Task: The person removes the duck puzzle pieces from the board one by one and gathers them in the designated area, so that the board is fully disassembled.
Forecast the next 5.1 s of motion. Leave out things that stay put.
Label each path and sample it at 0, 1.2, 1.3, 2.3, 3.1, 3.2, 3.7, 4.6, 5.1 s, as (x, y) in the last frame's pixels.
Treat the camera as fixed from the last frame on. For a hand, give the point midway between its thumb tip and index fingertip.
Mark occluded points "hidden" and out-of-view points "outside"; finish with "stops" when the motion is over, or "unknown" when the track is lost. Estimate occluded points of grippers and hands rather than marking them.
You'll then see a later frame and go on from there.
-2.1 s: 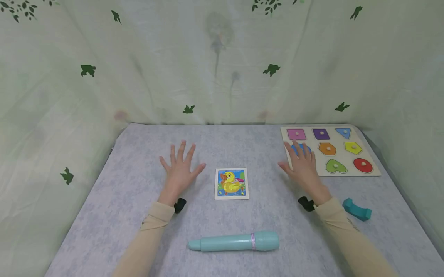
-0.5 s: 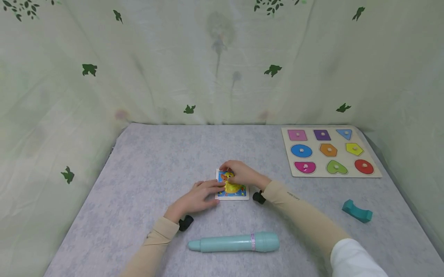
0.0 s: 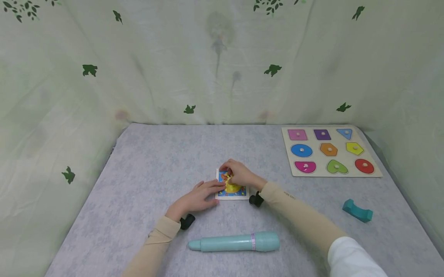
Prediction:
blue puzzle piece with orange beak: (223, 175) (232, 167) (241, 165) (254, 169) stops
duck head puzzle piece: (230, 176) (230, 176) (230, 176) (230, 176) (231, 176) (232, 176) (232, 175) (236, 168) (262, 167)
right hand: (218, 176) (226, 163) (235, 161) (247, 166) (224, 176) (224, 176) (225, 177) (230, 166) (255, 163)

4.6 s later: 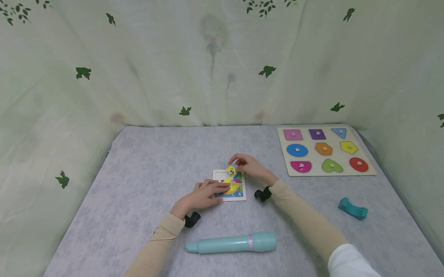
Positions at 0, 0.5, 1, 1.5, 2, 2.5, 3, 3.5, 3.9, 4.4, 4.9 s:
duck head puzzle piece: (232, 169) (258, 168) (261, 170) stops
blue and green corner puzzle piece: (238, 176) (238, 176) (238, 176) (238, 176) (238, 176) (239, 177) (237, 174) (243, 171) (267, 167) (273, 170) (272, 171)
right hand: (227, 167) (251, 163) (253, 166) (252, 167) (233, 176) (232, 180) (229, 175) (236, 169) (260, 164) (266, 167) (265, 167)

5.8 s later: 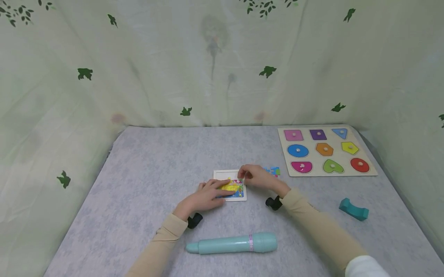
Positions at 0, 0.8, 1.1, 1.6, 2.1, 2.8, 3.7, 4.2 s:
pink and yellow duck tail puzzle piece: (239, 183) (238, 184) (239, 183) (242, 180) (269, 179) (275, 182) stops
right hand: (235, 180) (232, 182) (231, 182) (236, 176) (262, 174) (268, 179) (249, 178) (227, 183)

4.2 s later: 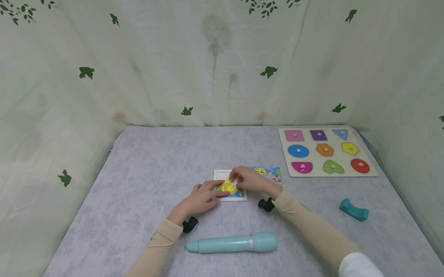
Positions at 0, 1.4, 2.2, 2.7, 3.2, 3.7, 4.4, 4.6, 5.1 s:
yellow duck body puzzle piece: (230, 185) (233, 180) (266, 181) stops
right hand: (227, 183) (228, 176) (260, 176) (257, 177) (250, 176) (227, 182) (217, 182) (217, 181) (217, 178)

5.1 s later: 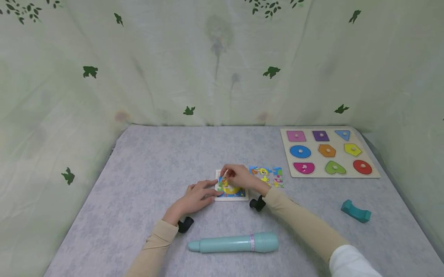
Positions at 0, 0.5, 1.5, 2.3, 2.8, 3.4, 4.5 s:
blue and yellow duck chest puzzle piece: (223, 182) (248, 179) (254, 181) stops
blue water corner puzzle piece: (241, 193) (241, 193) (241, 193) (241, 193) (241, 193) (240, 191) (258, 188)
left hand: (211, 196) (212, 196) (212, 196) (214, 195) (222, 199) stops
right hand: (219, 178) (242, 175) (247, 178) (244, 179) (237, 186) (233, 188) (250, 183)

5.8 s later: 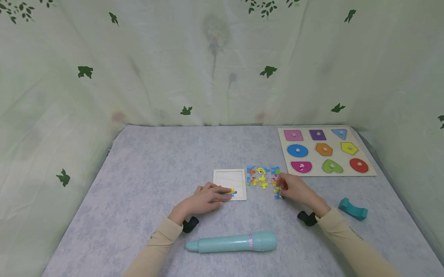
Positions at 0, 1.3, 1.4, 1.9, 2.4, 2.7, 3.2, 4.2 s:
duck belly and water puzzle piece: (232, 192) (229, 192) (229, 192) (229, 192) (243, 187) (257, 186) (265, 193) (265, 194)
right hand: (271, 190) (226, 189) (226, 189) (223, 189) (237, 181) (250, 181) (258, 188) (257, 192)

